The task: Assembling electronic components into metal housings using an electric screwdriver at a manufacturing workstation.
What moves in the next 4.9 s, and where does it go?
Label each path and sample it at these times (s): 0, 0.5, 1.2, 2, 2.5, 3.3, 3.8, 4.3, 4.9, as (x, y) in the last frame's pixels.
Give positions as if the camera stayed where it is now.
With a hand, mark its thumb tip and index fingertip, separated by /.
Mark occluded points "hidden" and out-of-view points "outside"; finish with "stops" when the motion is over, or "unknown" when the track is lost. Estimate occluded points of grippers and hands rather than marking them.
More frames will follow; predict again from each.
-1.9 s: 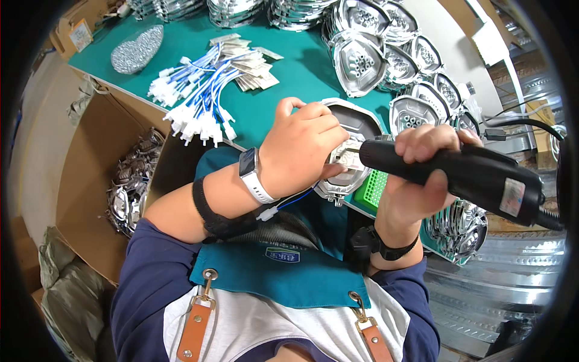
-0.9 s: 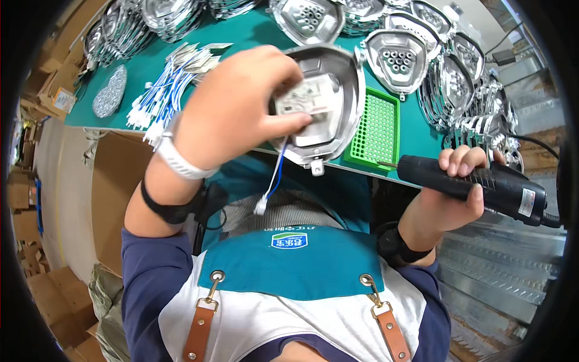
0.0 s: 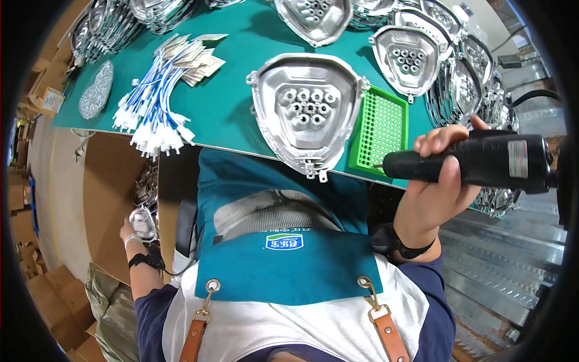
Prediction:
black electric screwdriver: (470, 161) (470, 172) (471, 170) (477, 144) (473, 153) (489, 219) (454, 154) (436, 118) (498, 206)
circuit board with blue-white wire: (211, 38) (211, 38) (211, 38) (263, 50) (265, 39) (305, 111) (308, 112) (307, 114) (310, 119)
left hand: (128, 209)/(130, 216) (144, 89)/(131, 70) (210, 94)/(191, 57) (242, 49)/(253, 38) (246, 38)/(258, 22) (298, 126)/(304, 90) (302, 129)/(307, 96) (303, 129)/(307, 98) (309, 127)/(309, 99)
right hand: (455, 156)/(480, 120) (457, 166)/(478, 122) (464, 173)/(481, 122) (458, 149)/(468, 101) (446, 148)/(480, 126) (498, 270)/(554, 200) (441, 154)/(512, 75) (397, 108)/(470, 45) unknown

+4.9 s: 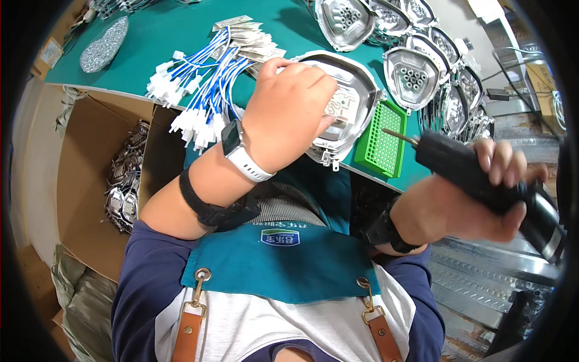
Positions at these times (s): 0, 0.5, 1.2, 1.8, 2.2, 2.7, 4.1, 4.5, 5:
black electric screwdriver: (489, 184) (462, 172) (456, 164) (457, 160) (440, 136) (425, 104) (461, 140) (457, 132) (456, 153)
triangular metal housing: (337, 107) (339, 115) (340, 114) (340, 112) (336, 109) (337, 110) (77, 142) (124, 201) hidden
left hand: (326, 117)/(334, 92) (322, 126)/(332, 100) (321, 126)/(334, 95) (322, 127)/(333, 99) (323, 128)/(335, 100) (321, 125)/(333, 100) (69, 144)/(80, 126) (104, 190)/(107, 191) (188, 53)/(197, 34)
right hand: (515, 212)/(535, 158) (464, 171)/(478, 139) (450, 147)/(471, 132) (495, 201)/(518, 145) (466, 150)/(496, 100) (434, 99)/(461, 54) (442, 127)/(458, 106) (449, 131)/(460, 100) (440, 140)/(471, 127)

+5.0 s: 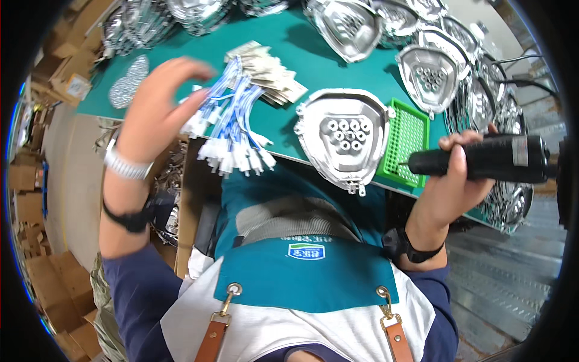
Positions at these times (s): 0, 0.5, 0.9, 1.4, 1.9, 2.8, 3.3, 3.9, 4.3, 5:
black electric screwdriver: (479, 159) (503, 200) (507, 209) (481, 155) (483, 178) (491, 189) (433, 137) (424, 101) (484, 167) (481, 160)
circuit board with blue-white wire: hidden (250, 52) outside (353, 131) (349, 137) (352, 138) (349, 137) (351, 137) (350, 139) (346, 139)
left hand: (195, 93)/(200, 74) (244, 55)/(233, 47) (186, 2)/outside (341, 146)/(345, 118) (341, 150)/(347, 122) (341, 151)/(347, 123) (338, 151)/(345, 125) stops
right hand: (460, 146)/(494, 126) (500, 199)/(524, 166) (514, 217)/(536, 176) (493, 158)/(517, 98) (472, 165)/(502, 135) (508, 211)/(518, 160) (444, 146)/(482, 68) (401, 101)/(426, 38) (507, 174)/(516, 101) (482, 158)/(496, 115)

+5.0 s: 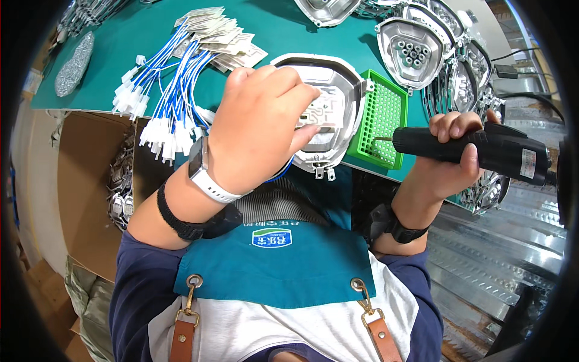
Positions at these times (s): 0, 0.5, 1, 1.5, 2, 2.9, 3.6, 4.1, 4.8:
black electric screwdriver: (472, 150) (471, 136) (495, 177) (438, 123) (446, 67) (477, 167) (470, 156) (465, 143) (468, 146)
triangular metal housing: (318, 110) (321, 111) (323, 110) (319, 108) (320, 111) (335, 96) (120, 205) hidden hidden
circuit board with blue-white wire: (318, 113) (320, 112) (322, 114) (323, 115) (321, 114) (323, 83) hidden hidden hidden
left hand: (305, 129)/(315, 97) (306, 126)/(317, 96) (311, 129)/(318, 98) (308, 127)/(318, 96) (312, 128)/(311, 105) (303, 112)/(299, 46) (110, 208)/(113, 213) (81, 170)/(57, 160) (350, 189)/(377, 145)
right hand: (477, 149)/(491, 106) (469, 120)/(485, 99) (522, 184)/(520, 156) (453, 122)/(492, 57) (416, 47)/(445, 3) (473, 157)/(494, 131) (475, 157)/(490, 118) (480, 147)/(484, 105) (484, 157)/(489, 115)

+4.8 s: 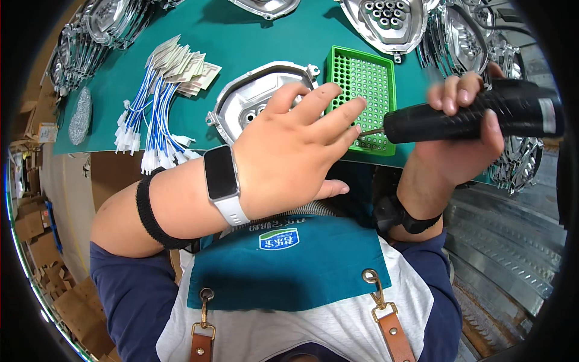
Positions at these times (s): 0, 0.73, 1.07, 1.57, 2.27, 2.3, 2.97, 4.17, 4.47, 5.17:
black electric screwdriver: (475, 116) (482, 137) (475, 120) (468, 108) (464, 99) (467, 95) (499, 142) (350, 70) (321, 27) (487, 132)
triangular metal housing: (262, 104) (262, 104) (262, 104) (262, 104) (262, 104) (262, 104) (262, 104) (271, 120) (271, 119) (269, 127)
circuit board with blue-white wire: hidden hidden hidden hidden (166, 49) (165, 48) (165, 24) (282, 121) (283, 121) (276, 127)
left hand: (334, 188)/(358, 132) (336, 181)/(349, 130) (338, 184)/(356, 133) (343, 181)/(356, 140) (159, 63)/(164, 38) (157, 65)/(162, 40) (160, 33)/(157, 17) (280, 138)/(263, 116) (282, 136)/(263, 115) (276, 143)/(264, 116)
right hand: (499, 129)/(496, 64) (517, 161)/(520, 88) (495, 130)/(496, 61) (491, 113)/(487, 54) (451, 114)/(461, 27) (440, 88)/(460, 24) (488, 128)/(520, 76) (313, 59)/outside (270, 33)/outside (513, 140)/(526, 62)

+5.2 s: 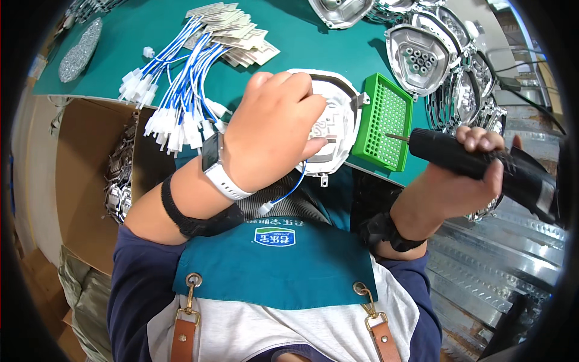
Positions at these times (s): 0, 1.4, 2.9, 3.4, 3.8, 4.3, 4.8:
black electric screwdriver: (484, 166) (454, 147) (452, 174) (445, 178) (445, 175) (446, 167) (446, 168)
triangular metal housing: (322, 122) (320, 120) (325, 120) (96, 199) hidden hidden hidden
small stack of metal housings: (340, 8) (340, 8) (340, 8) (340, 8) (340, 8) outside (337, 12)
circuit board with blue-white wire: (323, 124) (319, 123) (335, 127) hidden hidden hidden hidden
left hand: (315, 139)/(318, 112) (310, 137)/(316, 108) (322, 142)/(329, 113) (90, 199)/(92, 192) (62, 131)/(43, 130) outside outside
right hand: (501, 172)/(516, 132) (485, 162)/(506, 109) (455, 185)/(456, 142) (441, 197)/(444, 153) (440, 193)/(436, 148) (441, 185)/(433, 141) (440, 187)/(430, 143)

